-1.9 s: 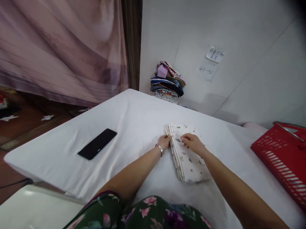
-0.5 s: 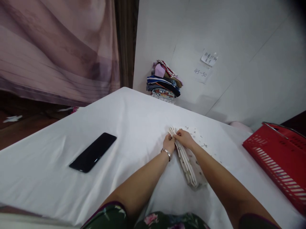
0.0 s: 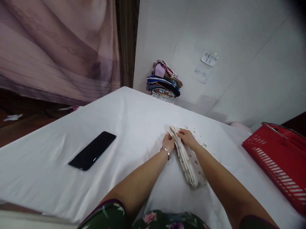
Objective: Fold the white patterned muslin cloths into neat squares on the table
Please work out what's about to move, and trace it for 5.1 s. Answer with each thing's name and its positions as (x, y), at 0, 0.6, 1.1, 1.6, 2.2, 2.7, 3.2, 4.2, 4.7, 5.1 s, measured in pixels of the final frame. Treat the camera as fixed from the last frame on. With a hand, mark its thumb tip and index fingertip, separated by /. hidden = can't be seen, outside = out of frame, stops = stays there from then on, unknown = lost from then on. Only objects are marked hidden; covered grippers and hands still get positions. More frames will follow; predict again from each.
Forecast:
left hand: (176, 137)/(173, 133) (176, 138)/(172, 133) (175, 136)/(173, 133) (175, 137)/(173, 133) (174, 138)/(173, 133) (177, 138)/(173, 134) (175, 137)/(173, 134) (176, 138)/(171, 133) (178, 133)/(177, 136) (179, 129)/(177, 134)
right hand: (177, 134)/(177, 135) (174, 135)/(175, 136) (176, 135)/(176, 136) (180, 134)/(178, 136) (176, 137)/(176, 136) (181, 136)/(178, 135) (176, 141)/(176, 137) (178, 139)/(176, 135) (188, 132)/(186, 129) (190, 126)/(192, 126)

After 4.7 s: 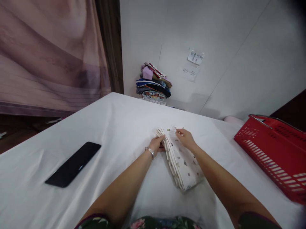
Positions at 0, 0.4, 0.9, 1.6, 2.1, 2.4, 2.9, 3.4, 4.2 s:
stack of folded white patterned muslin cloths: (182, 159) (184, 157) (185, 155) (165, 122) (161, 148) stops
left hand: (166, 135)/(166, 139) (167, 131)/(166, 136) (169, 130)/(167, 130) (154, 140)/(163, 137) (151, 182)/(160, 175) (136, 146)/(137, 147) (139, 143)/(138, 148) (140, 145)/(139, 148) (138, 138)/(138, 142)
right hand: (177, 133)/(175, 130) (180, 127)/(184, 126) (186, 122)/(186, 118) (189, 132)/(187, 122) (189, 158)/(182, 153) (168, 155)/(165, 152) (147, 153)/(149, 154) (146, 152)/(147, 155) (145, 156)/(144, 156)

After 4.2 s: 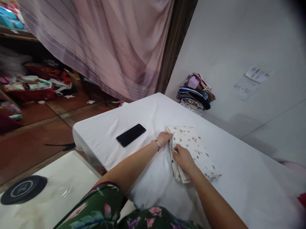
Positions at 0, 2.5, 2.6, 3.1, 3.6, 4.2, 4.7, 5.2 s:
stack of folded white patterned muslin cloths: (191, 151) (191, 149) (189, 150) (185, 150) (188, 153) (195, 157) (204, 163) (204, 163)
right hand: (176, 152)/(175, 152) (188, 159)/(182, 156) (195, 160)/(190, 155) (200, 162)/(197, 153) (202, 145)/(202, 146) (209, 152)/(207, 152) (218, 162)/(213, 159) (219, 160)/(212, 156)

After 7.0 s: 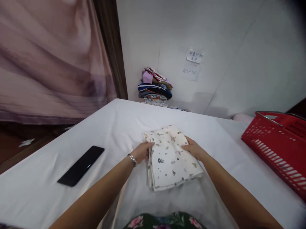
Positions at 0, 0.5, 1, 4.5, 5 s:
stack of folded white patterned muslin cloths: (171, 156) (170, 152) (192, 156) hidden hidden
left hand: (157, 144)/(157, 145) (172, 142)/(167, 138) (199, 153)/(193, 142) unknown
right hand: (183, 147)/(180, 136) (178, 149)/(175, 132) (188, 162)/(193, 133) unknown

